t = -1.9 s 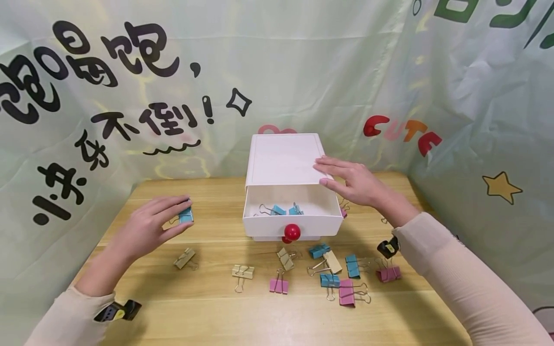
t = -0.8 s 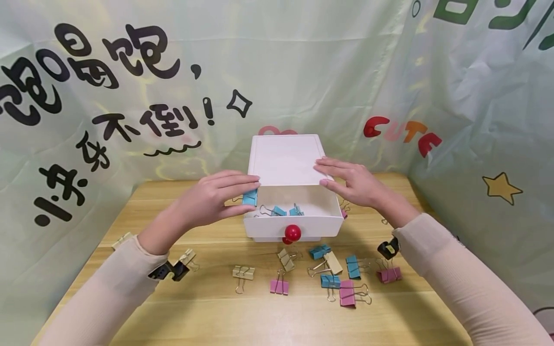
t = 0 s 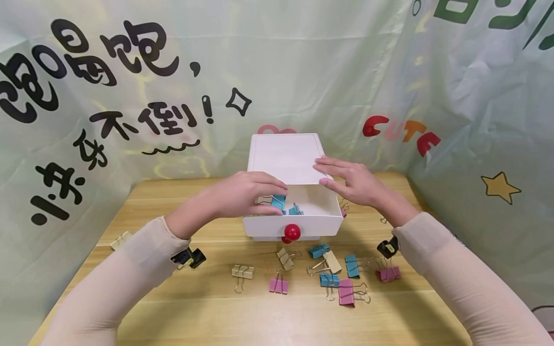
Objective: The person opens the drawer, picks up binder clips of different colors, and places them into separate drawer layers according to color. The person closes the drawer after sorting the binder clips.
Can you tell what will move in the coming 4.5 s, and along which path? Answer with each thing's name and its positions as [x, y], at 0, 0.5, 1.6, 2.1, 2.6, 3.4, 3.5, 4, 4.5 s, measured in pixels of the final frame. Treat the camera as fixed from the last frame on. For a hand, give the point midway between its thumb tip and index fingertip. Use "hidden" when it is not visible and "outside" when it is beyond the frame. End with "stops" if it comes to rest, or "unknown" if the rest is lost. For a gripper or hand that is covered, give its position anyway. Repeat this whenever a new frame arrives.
left hand: [287, 207] [293, 210] [278, 195] [257, 169] [256, 160] [263, 164] stops

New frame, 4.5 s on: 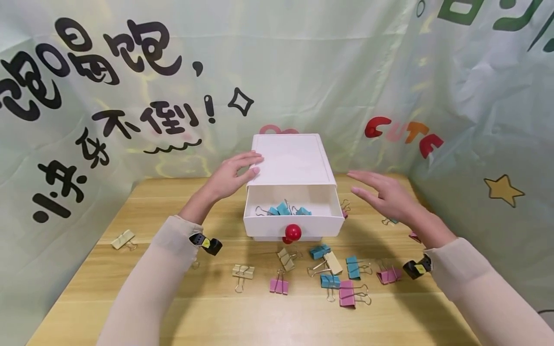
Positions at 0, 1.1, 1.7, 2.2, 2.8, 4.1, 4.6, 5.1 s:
blue binder clip: [393, 220] [393, 220] [393, 220] [390, 215] [390, 215] [374, 202] [369, 194] [347, 193]
right hand: [357, 184] [398, 208] [396, 215] [395, 215] [398, 210] [386, 200] [384, 192] [360, 190]

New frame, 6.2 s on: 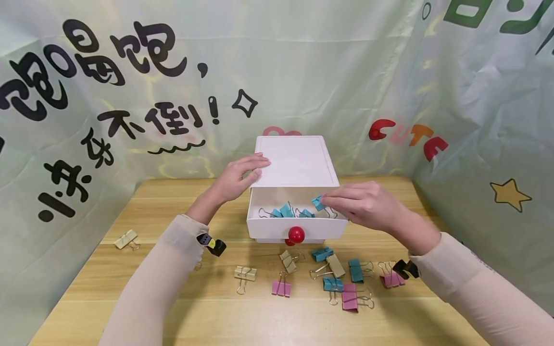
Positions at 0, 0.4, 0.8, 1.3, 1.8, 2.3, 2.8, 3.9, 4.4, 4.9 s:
blue binder clip: [319, 203] [324, 216] stops
blue binder clip: [356, 270] [356, 270] [356, 270] [356, 270] [356, 270] [356, 270] [356, 270] [357, 270] [356, 269] [357, 255]
right hand: [330, 206] [329, 209] [338, 205] [356, 214] [372, 233] [372, 249] [368, 262] [367, 268] [368, 268] [371, 255]

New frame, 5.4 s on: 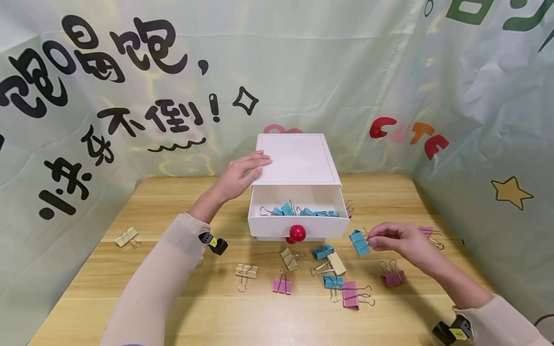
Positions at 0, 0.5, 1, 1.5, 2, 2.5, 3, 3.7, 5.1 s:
blue binder clip: [360, 242] [363, 225] [362, 209] [343, 197] [326, 204] [320, 206] [314, 206] stops
right hand: [376, 240] [382, 223] [381, 206] [361, 195] [339, 203] [332, 203] [331, 193] [348, 201] [353, 262]

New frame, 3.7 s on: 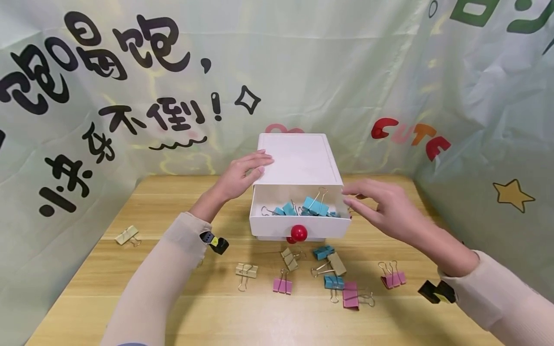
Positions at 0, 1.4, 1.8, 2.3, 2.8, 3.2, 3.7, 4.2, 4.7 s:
blue binder clip: [334, 283] [334, 283] [334, 283] [334, 283] [333, 284] [331, 282] [326, 282] [325, 280] [327, 271]
right hand: [350, 201] [354, 263] [345, 278] [337, 288] [334, 290] [336, 284] [333, 282] [336, 280] [339, 274]

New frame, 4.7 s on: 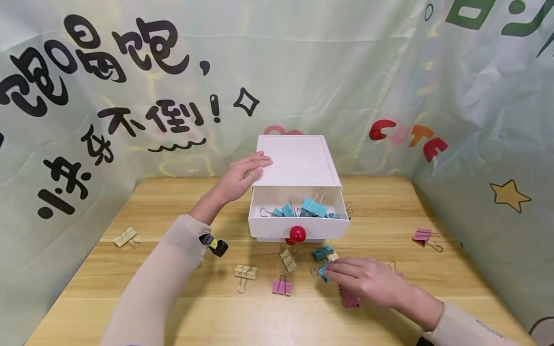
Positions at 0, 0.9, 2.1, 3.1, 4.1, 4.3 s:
blue binder clip: [325, 272] [332, 254] [310, 210] [295, 196] [289, 197] [289, 197]
right hand: [338, 275] [347, 264] [324, 215] [305, 195] [316, 201] [323, 207]

